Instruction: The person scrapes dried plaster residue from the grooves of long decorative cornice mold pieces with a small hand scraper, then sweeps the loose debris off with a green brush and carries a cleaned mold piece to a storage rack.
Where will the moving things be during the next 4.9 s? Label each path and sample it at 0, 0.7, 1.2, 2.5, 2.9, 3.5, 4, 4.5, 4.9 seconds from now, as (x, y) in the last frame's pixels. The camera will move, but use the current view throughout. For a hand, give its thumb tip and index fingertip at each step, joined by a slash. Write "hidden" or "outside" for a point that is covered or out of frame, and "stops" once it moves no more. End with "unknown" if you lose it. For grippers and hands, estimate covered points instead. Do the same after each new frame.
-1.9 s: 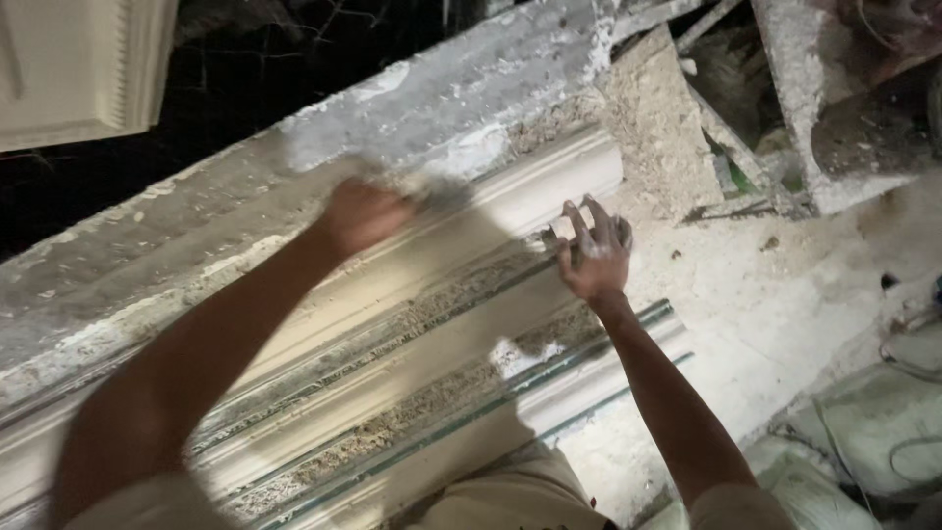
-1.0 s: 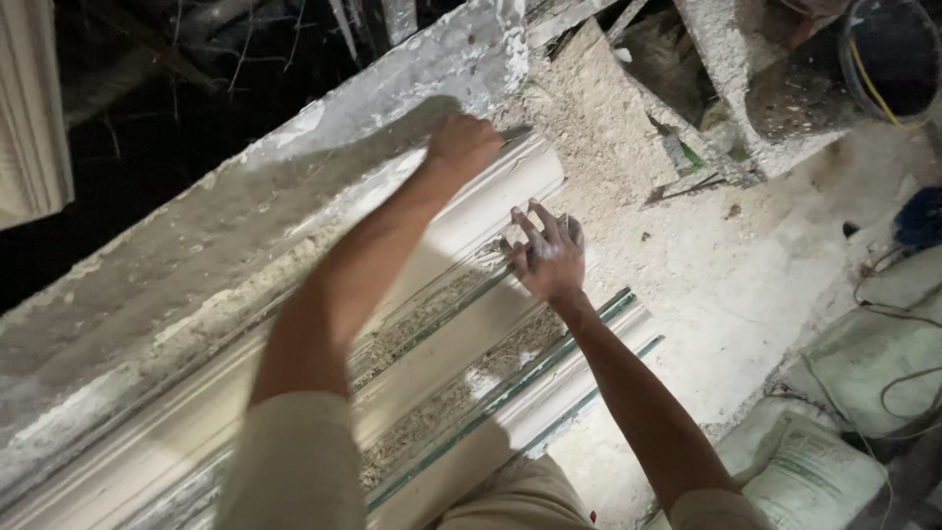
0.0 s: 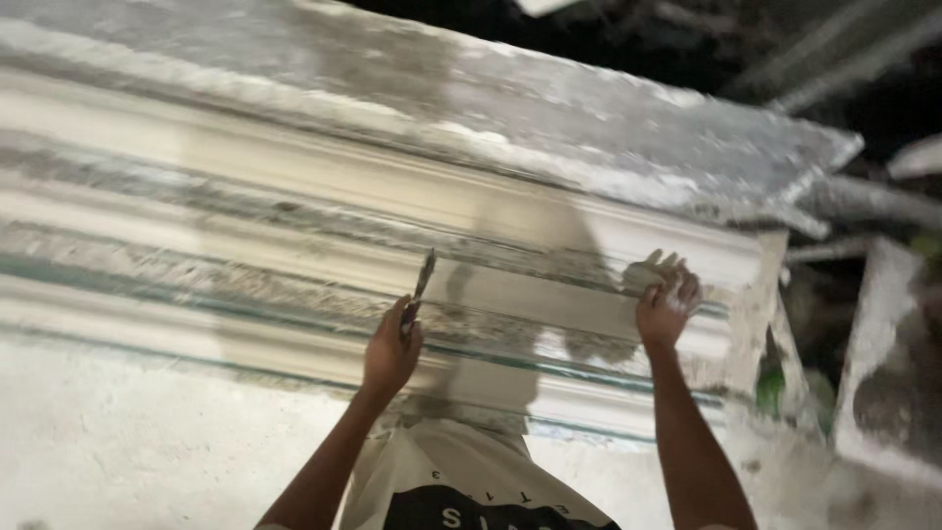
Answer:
small hand scraper with purple handle: (419, 287) (98, 401) outside outside outside outside outside outside outside
left hand: (417, 325)/(408, 297) (114, 443)/(91, 420) (17, 484)/outside outside outside outside outside outside outside
right hand: (653, 275)/(673, 253) (237, 303)/(252, 302) (20, 332)/(41, 330) outside outside outside outside outside outside

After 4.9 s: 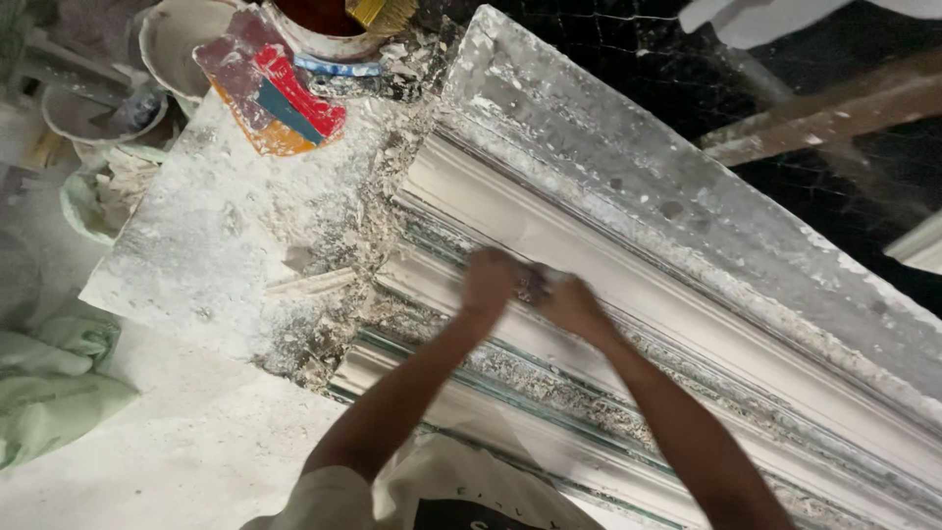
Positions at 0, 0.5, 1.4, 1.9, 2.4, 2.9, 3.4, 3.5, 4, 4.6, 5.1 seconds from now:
small hand scraper with purple handle: (528, 280) (532, 286) (435, 216) (453, 265) (330, 359) (372, 410) (276, 402) (244, 388) (261, 336) (236, 385) (270, 338)
left hand: (499, 257)/(490, 250) (510, 276)/(503, 260) (424, 209)/(418, 194) (461, 311)/(466, 293) (359, 388)/(352, 374) (396, 431)/(389, 433) (302, 419)/(299, 422) (276, 406)/(275, 409) (264, 355)/(238, 337) (245, 385)/(241, 364) (268, 341)/(294, 361)
right hand: (522, 287)/(521, 263) (531, 297)/(528, 273) (437, 226)/(438, 210) (466, 302)/(472, 265) (427, 353)/(411, 337) (422, 367)/(428, 367) (350, 332)/(342, 306) (333, 328)/(325, 297) (347, 324)/(337, 293) (353, 322)/(351, 293) (352, 325)/(349, 299)

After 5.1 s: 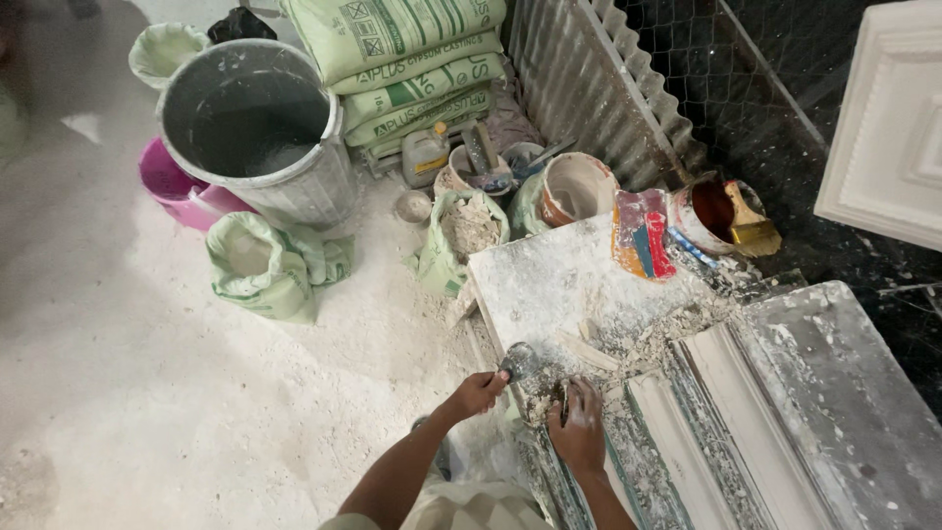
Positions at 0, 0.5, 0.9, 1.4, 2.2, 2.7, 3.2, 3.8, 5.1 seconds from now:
small hand scraper with purple handle: (511, 367) (431, 394) (408, 381) (630, 344) (702, 404) (703, 409) (714, 443) outside outside
left hand: (514, 367)/(506, 394) (435, 393)/(425, 397) (409, 387)/(399, 386) (608, 359)/(615, 342) (689, 391)/(696, 398) (697, 405)/(696, 408) (700, 420)/(711, 436) (739, 526)/outside outside
right hand: (559, 404)/(570, 385) (556, 401)/(568, 382) (607, 411)/(617, 395) outside outside outside outside outside outside

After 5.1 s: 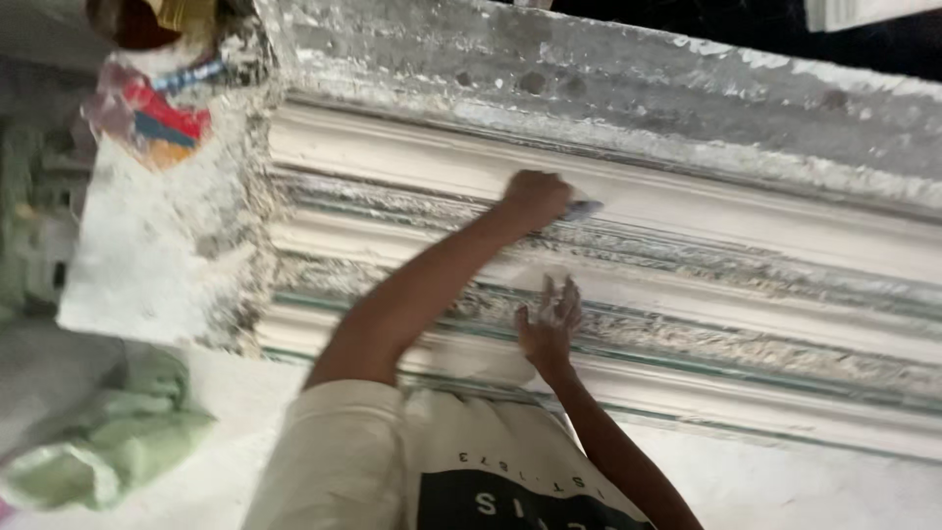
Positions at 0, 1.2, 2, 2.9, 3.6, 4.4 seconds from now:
small hand scraper with purple handle: (577, 209) (393, 368) (383, 360) (459, 215) (652, 243) (620, 229)
left hand: (567, 205)/(559, 205) (413, 363)/(404, 368) (403, 378)/(418, 388) (434, 226)/(442, 207) (636, 247)/(636, 246) (609, 230)/(588, 229)
right hand: (523, 302)/(549, 271) (441, 324)/(433, 300) (560, 261)/(555, 262) (702, 314)/(717, 289) (695, 331)/(712, 306) (691, 334)/(716, 305)

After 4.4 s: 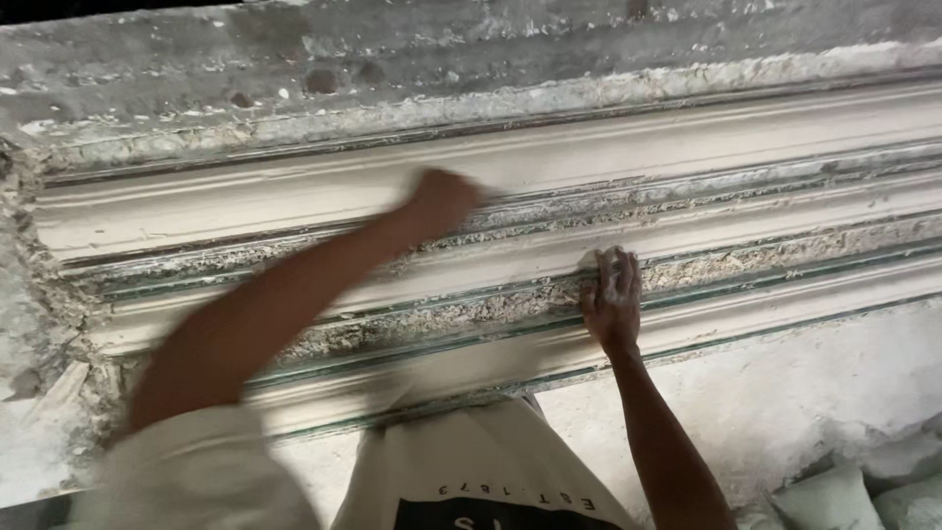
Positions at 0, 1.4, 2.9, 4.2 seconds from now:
small hand scraper with purple handle: (486, 197) (617, 168) (673, 172) (550, 177)
left hand: (475, 202)/(455, 208) (604, 171)/(586, 173) (649, 181)/(655, 171) (548, 186)/(534, 181)
right hand: (587, 279)/(600, 245) (566, 290)/(584, 254) (752, 187)/(758, 166) (758, 176)/(780, 154)

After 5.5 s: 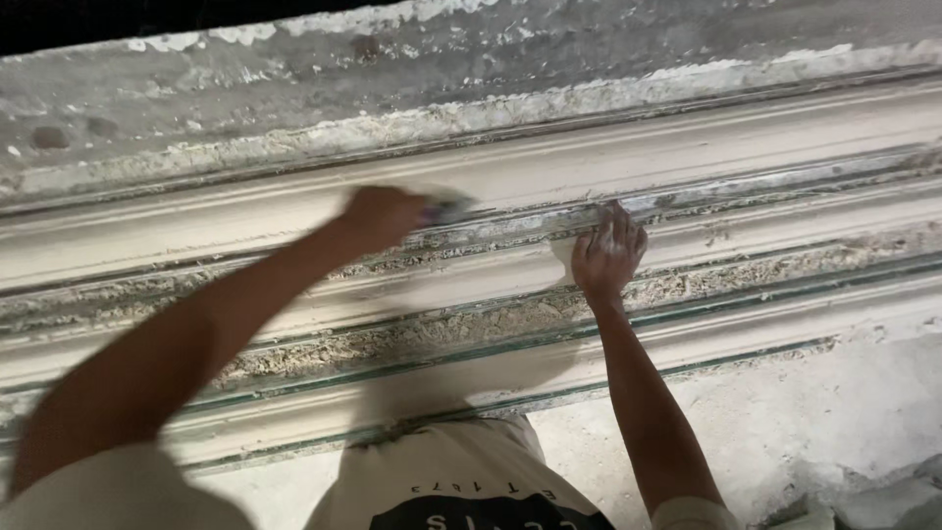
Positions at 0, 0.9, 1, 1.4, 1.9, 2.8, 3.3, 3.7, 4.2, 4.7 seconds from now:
small hand scraper with purple handle: (439, 209) (587, 185) (602, 182) (501, 197) (495, 209) (594, 190) (546, 199) (679, 172) (754, 156) (745, 186)
left hand: (433, 221)/(441, 211) (570, 193)/(571, 191) (593, 198)/(591, 189) (496, 208)/(485, 202) (463, 227)/(486, 208) (575, 209)/(603, 179) (533, 209)/(538, 194) (666, 185)/(665, 179) (731, 167)/(724, 161) (734, 201)/(768, 181)
right hand: (586, 219)/(605, 194) (592, 219)/(619, 190) (594, 219)/(622, 191) (584, 217)/(621, 184) (732, 186)/(772, 159) (752, 190)/(770, 168) (750, 195)/(771, 166) (746, 197)/(777, 170) (736, 211)/(779, 176) (913, 154)/(924, 131)

